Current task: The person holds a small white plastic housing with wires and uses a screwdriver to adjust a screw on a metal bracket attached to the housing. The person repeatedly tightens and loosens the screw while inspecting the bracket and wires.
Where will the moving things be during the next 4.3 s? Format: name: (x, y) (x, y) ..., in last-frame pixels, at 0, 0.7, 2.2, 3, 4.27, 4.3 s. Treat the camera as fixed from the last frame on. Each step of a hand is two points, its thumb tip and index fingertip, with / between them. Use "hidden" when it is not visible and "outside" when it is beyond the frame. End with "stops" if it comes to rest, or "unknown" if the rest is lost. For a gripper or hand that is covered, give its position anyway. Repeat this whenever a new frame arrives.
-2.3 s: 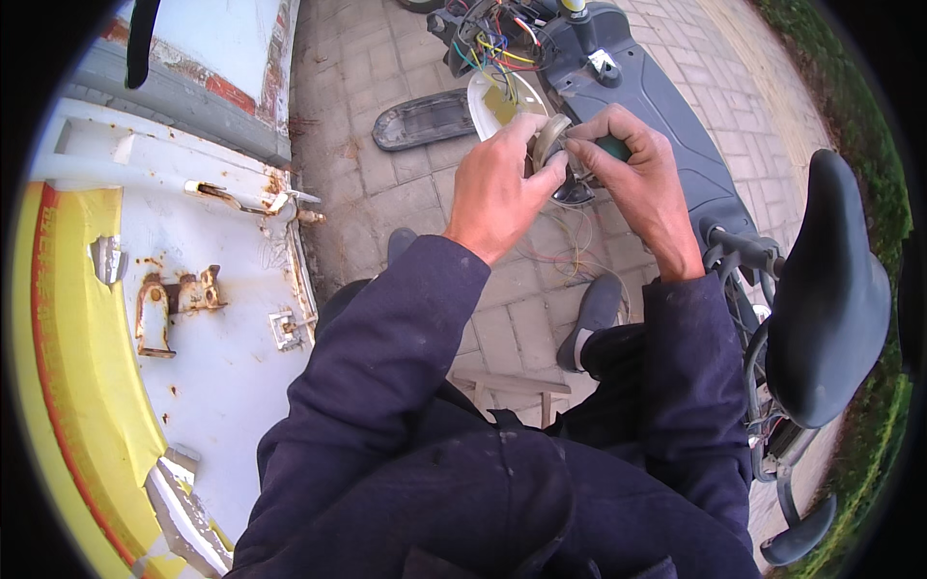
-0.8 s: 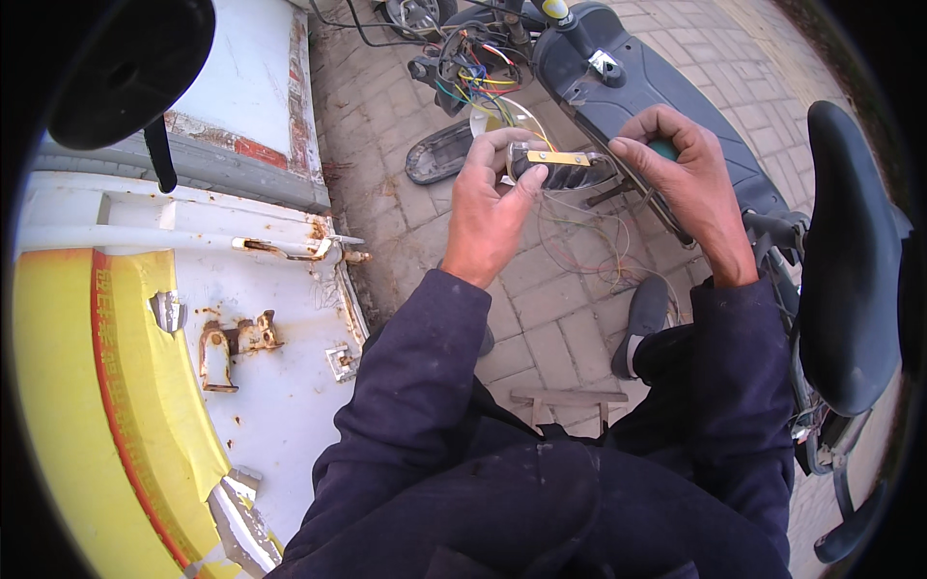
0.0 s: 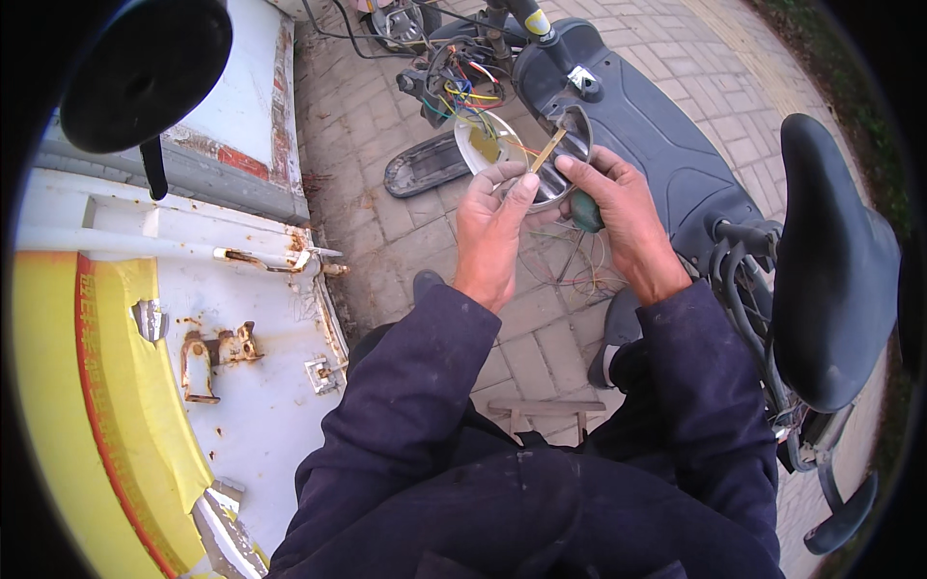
chrome headlight reflector with LED strip: (556, 159) (565, 175) (582, 169) (555, 162) (574, 131) (573, 131)
green-handled screwdriver: (585, 211) (622, 200) (632, 181) (607, 189) (599, 201) (599, 201)
left hand: (530, 178)/(524, 165) (531, 192)/(539, 181) (545, 192)/(543, 181) (512, 178)/(512, 166) (463, 151)/(438, 145) (462, 148)/(433, 142)
right hand: (562, 158)/(557, 161) (593, 148)/(580, 135) (608, 139)/(594, 131) (593, 146)/(587, 127) (579, 139)/(566, 138) (576, 140)/(564, 139)

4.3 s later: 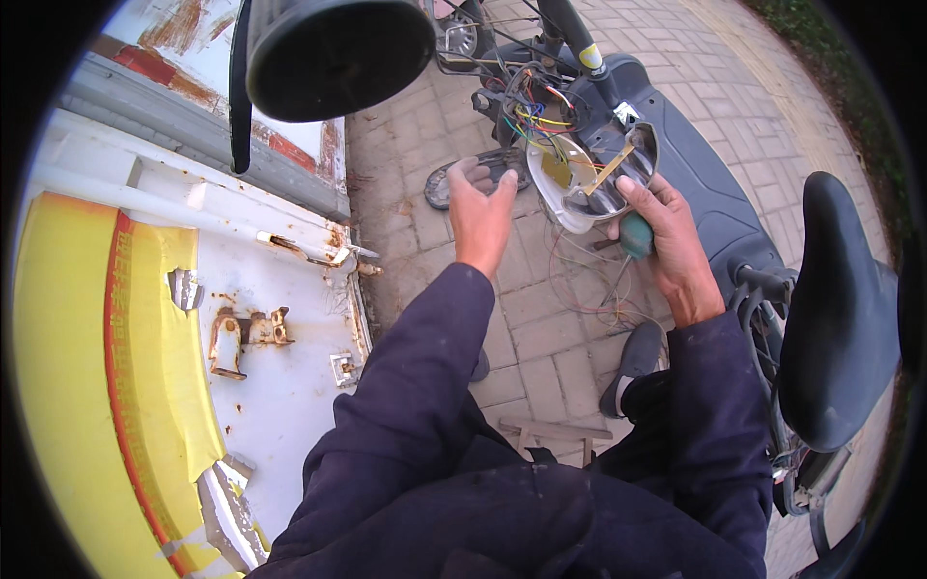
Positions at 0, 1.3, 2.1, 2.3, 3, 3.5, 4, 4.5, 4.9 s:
chrome headlight reflector with LED strip: (618, 169) (614, 228) (612, 223) (607, 230) (621, 209) (627, 201) (637, 194) (603, 162) (597, 174)
green-handled screwdriver: (634, 237) (659, 231) (653, 230) (647, 234) (655, 249) (656, 255) (666, 245) (657, 188) (653, 200)
white oval cover with circuit board: (559, 181) (539, 214) (558, 197) (558, 197) (558, 197) (563, 192) (552, 180) (557, 178) (550, 162)
black plastic housing with wires: (519, 104) (503, 121) (518, 111) (518, 109) stops
left hand: (513, 171)/(484, 161) (478, 132)/(461, 123) (522, 144)/(494, 106) (566, 143)/(573, 106) (533, 232)/(540, 190) (564, 256)/(565, 203) (535, 223)/(544, 209) (543, 219)/(557, 206) (545, 206)/(546, 188)
right hand: (621, 179)/(609, 176) (619, 239)/(612, 208) (616, 237)/(611, 213) (612, 245)/(609, 221) (627, 218)/(621, 196) (631, 207)/(620, 182) (640, 200)/(634, 189) (627, 185)/(620, 149) (633, 189)/(616, 144)

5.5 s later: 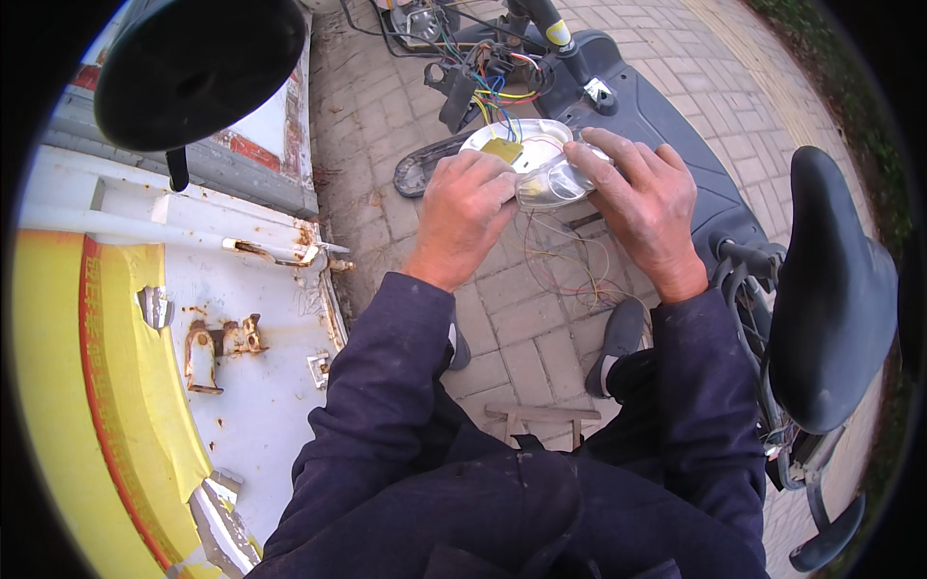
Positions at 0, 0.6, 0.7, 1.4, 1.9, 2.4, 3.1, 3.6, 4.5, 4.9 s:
chrome headlight reflector with LED strip: (558, 181) (572, 189) (575, 187) (594, 167) (619, 160) (645, 146) (639, 150) (634, 154) (633, 156) (635, 132)
green-handled screwdriver: hidden hidden hidden (623, 213) (645, 211) (665, 196) (666, 200) (662, 203) (676, 172) (675, 172)
white oval cover with circuit board: (519, 149) (513, 158) (512, 157) (518, 161) (548, 136) (565, 132) (565, 137) (564, 140) (535, 166) (535, 198)
black plastic housing with wires: (474, 83) (474, 83) (474, 83) (474, 83) (474, 83) (474, 83) (474, 83) (474, 83) (483, 88) (473, 118)
left hand: (512, 204)/(517, 184) (525, 218)/(524, 202) (526, 216)/(525, 199) (492, 155)/(473, 146) (529, 141)/(523, 132) (541, 144)/(537, 128) (544, 146)/(538, 130) (544, 150)/(540, 137) (463, 108)/(456, 91) (446, 136)/(445, 116)
right hand: (599, 182)/(575, 146) (602, 185)/(584, 151) (603, 185)/(589, 146) (596, 176)/(593, 158) (620, 165)/(617, 154) (647, 151)/(644, 139) (644, 151)/(639, 143) (640, 155)/(634, 147) (641, 165)/(638, 139) (639, 134)/(635, 107)

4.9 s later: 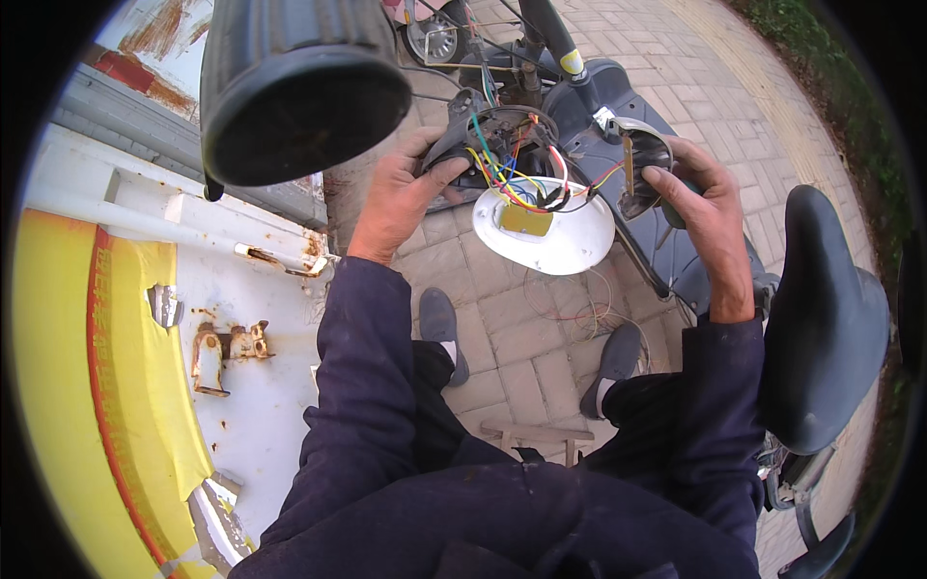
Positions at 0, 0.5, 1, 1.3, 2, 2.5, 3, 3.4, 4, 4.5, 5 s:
chrome headlight reflector with LED strip: (642, 168) (622, 145) (649, 141) (655, 182) (639, 143) (607, 130) (616, 135) (617, 135) (613, 136) (612, 142) (606, 146)
green-handled screwdriver: (676, 207) (666, 196) (689, 187) (690, 205) (682, 181) (658, 175) (654, 192) (661, 186) (665, 174) (653, 167) (651, 170)
white oval cover with circuit board: (543, 226) (544, 252) (567, 227) (568, 242) (563, 240) (552, 244) (548, 254) (556, 251) (564, 238) (553, 211) (553, 214)
black plastic housing with wires: (490, 146) (514, 141) (528, 139) (525, 135) (526, 141) (524, 126) (517, 136) (522, 136) (526, 137) (531, 147) (525, 151)
left hand: (462, 162)/(462, 142) (469, 145)/(479, 128) (482, 135)/(482, 130) (485, 134)/(482, 127) (472, 143)/(470, 127) (490, 143)/(486, 128) (499, 137)/(492, 130) (507, 140)/(502, 131) (523, 151)/(510, 129) (518, 178)/(510, 136) (512, 183)/(504, 140)
right hand: (646, 170)/(643, 143) (633, 152)/(621, 124) (658, 143)/(653, 110) (656, 183)/(647, 127) (648, 146)/(646, 107) (615, 152)/(610, 115) (624, 144)/(614, 122) (626, 145)/(619, 113) (622, 155)/(616, 115) stops

